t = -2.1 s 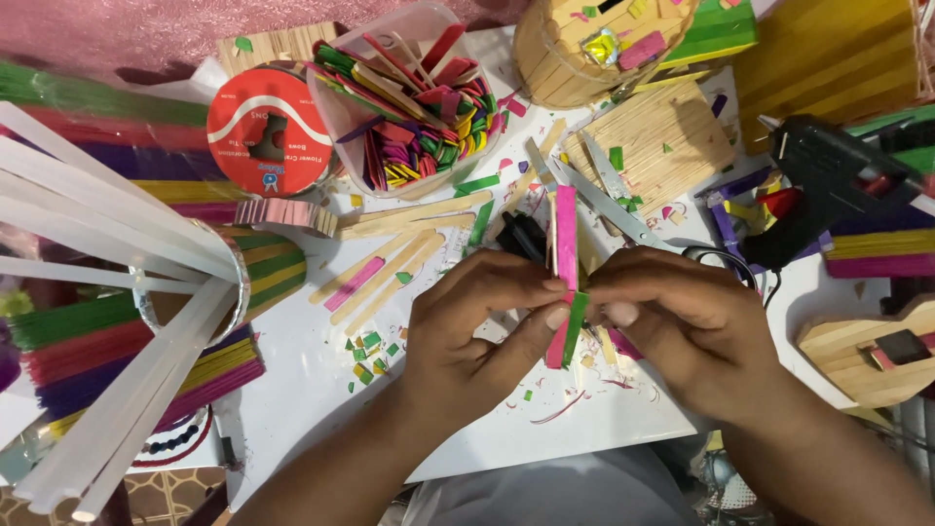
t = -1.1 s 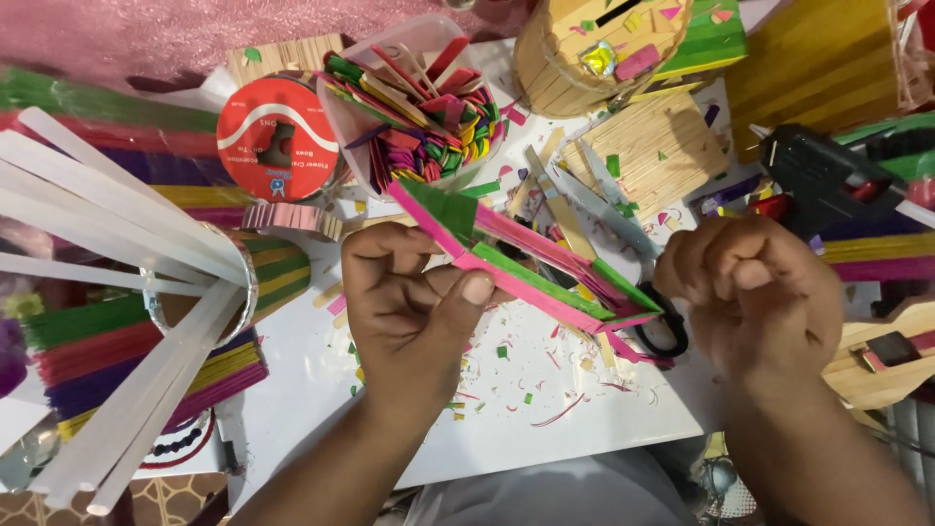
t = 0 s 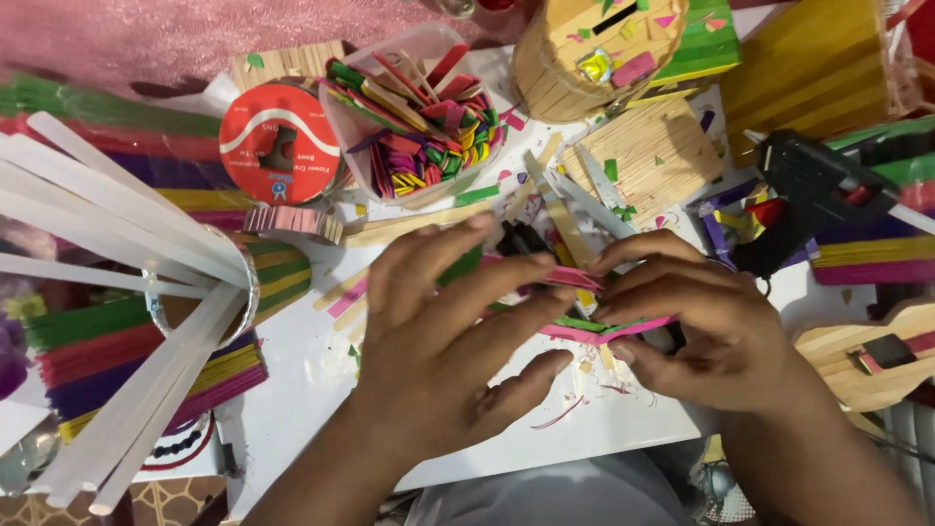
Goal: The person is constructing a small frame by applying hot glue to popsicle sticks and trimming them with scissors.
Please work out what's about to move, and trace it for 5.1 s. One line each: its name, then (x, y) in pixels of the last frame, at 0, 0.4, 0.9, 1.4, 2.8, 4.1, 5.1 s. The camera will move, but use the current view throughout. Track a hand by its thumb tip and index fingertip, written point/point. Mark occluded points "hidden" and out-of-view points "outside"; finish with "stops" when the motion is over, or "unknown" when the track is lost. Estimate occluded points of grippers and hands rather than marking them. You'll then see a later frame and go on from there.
pink and green popsicle stick frame: (552, 297) (554, 342) (560, 309) (567, 304) (569, 296) (572, 276) (565, 259)
left hand: (568, 350)/(565, 294) (557, 383)/(553, 366) (573, 355)/(555, 341) (567, 338)/(555, 341) (558, 322)/(555, 330) (547, 319)/(559, 313) (573, 318)/(567, 298)
right hand: (612, 344)/(596, 316) (596, 369)/(582, 323) (599, 354)/(606, 245) (602, 348)/(609, 234) (612, 341)/(619, 272) (619, 309)/(625, 228) (598, 317)/(609, 297)

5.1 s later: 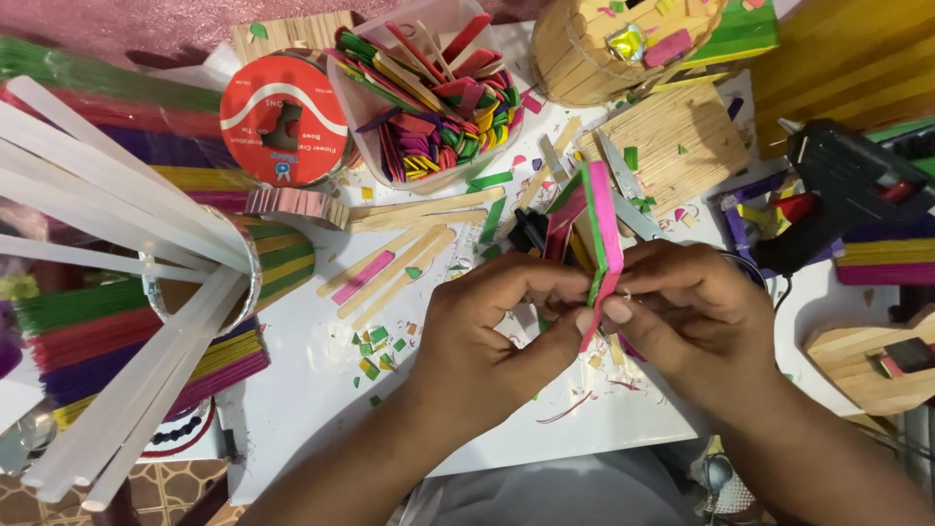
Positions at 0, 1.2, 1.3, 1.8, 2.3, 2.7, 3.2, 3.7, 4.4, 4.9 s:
pink and green popsicle stick frame: (584, 251) (584, 262) (585, 263) (591, 255) (609, 235) (576, 219) (570, 217) (544, 239) (564, 236) (596, 332)
left hand: (592, 314)/(586, 293) (582, 296)/(575, 283) (582, 296)/(577, 282) (591, 302)/(586, 273) (597, 315)/(584, 297) (578, 299)/(571, 276) (581, 299)/(574, 276) (554, 276)/(531, 274) (503, 252)/(516, 253) (545, 367)/(575, 219)
right hand: (615, 313)/(629, 292) (607, 318)/(625, 309) (606, 314)/(623, 307) (620, 302)/(637, 294) (627, 294)/(651, 285) (607, 305)/(610, 247) (611, 302)/(614, 249) (592, 328)/(590, 281) (607, 326)/(616, 277) (681, 315)/(639, 299)

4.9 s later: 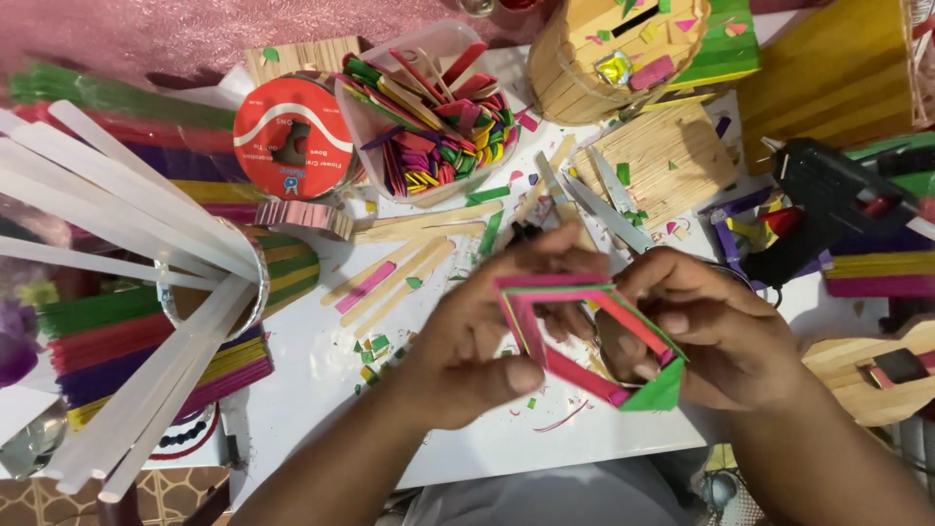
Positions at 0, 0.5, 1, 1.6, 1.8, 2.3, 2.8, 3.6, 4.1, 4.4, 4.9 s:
pink and green popsicle stick frame: (589, 340) (562, 328) (560, 325) (546, 332) (556, 340) (554, 333) (550, 333) (571, 336) (563, 361) (533, 373) (377, 377)
left hand: (538, 371)/(568, 233) (512, 366)/(524, 257) (469, 374)/(491, 248) (535, 420)/(500, 272) (567, 438)/(518, 286) (564, 418)/(508, 279) (567, 431)/(500, 281) (598, 432)/(537, 290) (493, 375)/(525, 277) (436, 327)/(510, 287) (234, 382)/(410, 287)
right hand: (670, 325)/(631, 310) (662, 269)/(669, 282) (663, 272)/(661, 279) (686, 286)/(662, 267) (622, 304)/(634, 281) (628, 290)/(624, 281) (621, 305)/(632, 280) (764, 289)/(767, 294) (623, 332)/(584, 302) (629, 321)/(615, 320) (641, 294)/(663, 295)

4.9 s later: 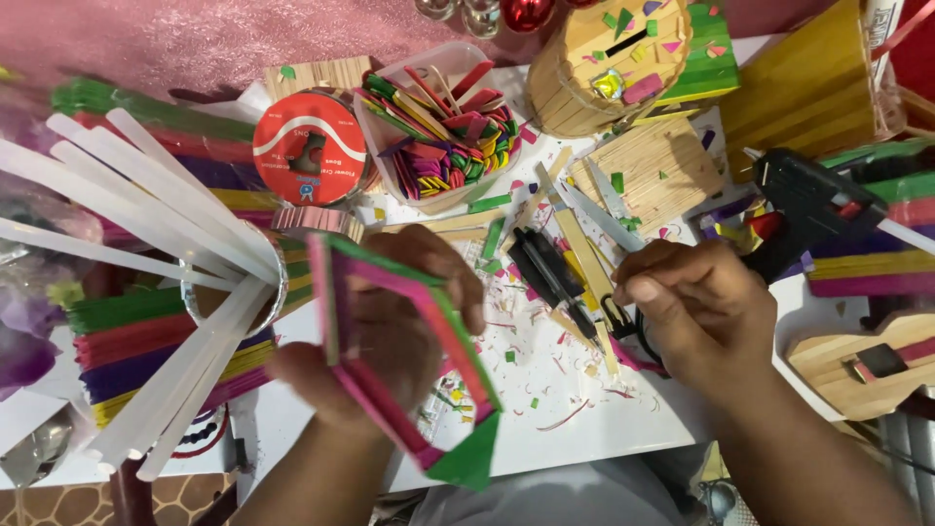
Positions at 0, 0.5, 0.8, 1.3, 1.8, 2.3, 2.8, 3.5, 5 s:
pink and green popsicle stick frame: (403, 355) (329, 349) (330, 331) (347, 331) (359, 326) (384, 308) (424, 299) (499, 288) (413, 357)
left hand: (273, 359)/(432, 273) (183, 337)/(298, 257) (190, 320)/(286, 256) (214, 315)/(352, 229) (235, 307)/(363, 227) (301, 342)/(374, 292) (346, 367)/(336, 230) (435, 360)/(393, 239) (326, 361)/(393, 241)
right hand: (639, 289)/(659, 289) (598, 301)/(619, 300) (571, 211)/(552, 194) (497, 147)/(528, 142) (439, 122)/(395, 121) (420, 98)/(400, 86) (431, 71)/(428, 67) (685, 245)/(702, 179) (475, 124)/(415, 93)

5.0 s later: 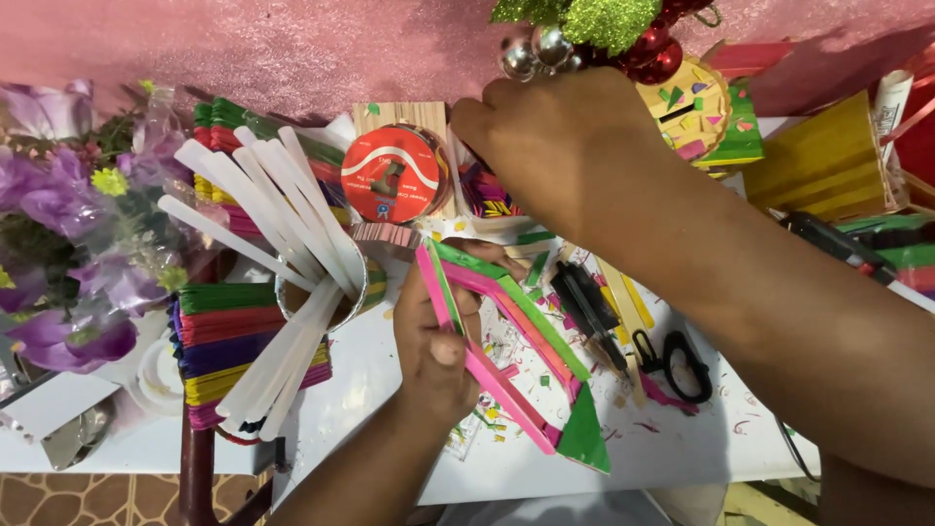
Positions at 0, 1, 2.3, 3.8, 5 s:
pink and green popsicle stick frame: (511, 351) (515, 349) (605, 353) (609, 340) (643, 348)
black-handled scissors: (676, 333) (676, 333) (676, 333) (676, 333) (728, 319)
green popsicle stick: hidden hidden hidden (666, 322) (595, 316)
left hand: (449, 343)/(490, 253) (451, 342)/(494, 252) (556, 366)/(543, 266) (578, 376)/(573, 303) (597, 322)/(604, 307)
right hand: (547, 165)/(498, 134) (506, 143)/(486, 120) (634, 143)/(593, 126) (736, 366)/(739, 347) (711, 386)/(718, 312)

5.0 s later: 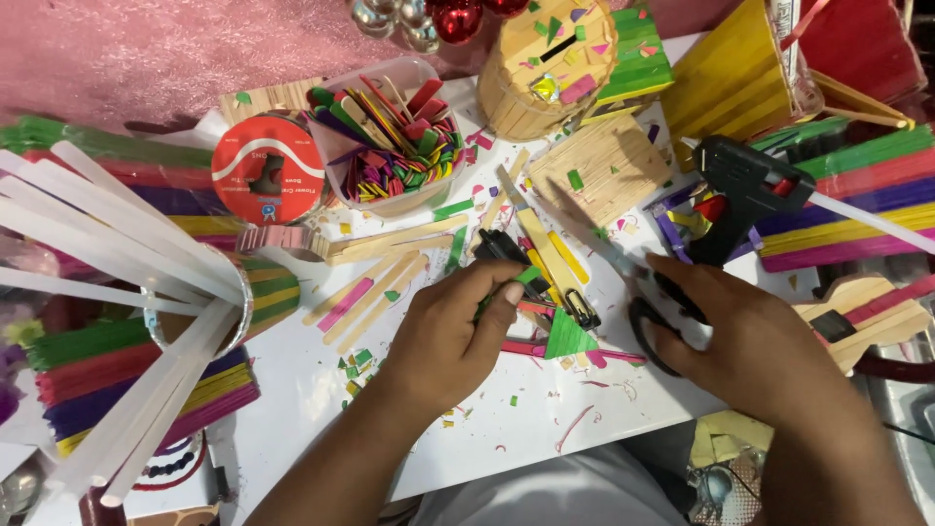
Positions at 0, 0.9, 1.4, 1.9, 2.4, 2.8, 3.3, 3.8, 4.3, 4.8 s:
black-handled scissors: (631, 270) (593, 332) (590, 323) (590, 320) (592, 319) (614, 294) (641, 286) (624, 292) (580, 304) (587, 297)
green popsicle stick: (511, 286) (537, 296) (552, 302) (539, 299) (538, 299) (530, 283) (520, 241) (555, 265) (554, 274) (561, 272)
left hand: (511, 294)/(521, 275) (533, 321)/(546, 309) (547, 311)/(536, 324) (540, 300)/(544, 307) (536, 303)/(536, 315) (527, 296)/(539, 287) (453, 268)/(431, 268) (513, 287)/(515, 264) (523, 287)/(533, 273) (523, 293)/(550, 268)
right hand: (649, 333)/(649, 256) (595, 402)/(594, 315) (599, 395)/(604, 315) (598, 393)/(603, 309) (594, 389)/(603, 313) (607, 376)/(624, 288) (637, 366)/(643, 281) (614, 356)/(613, 287) (589, 387)/(589, 308) (598, 385)/(594, 317)

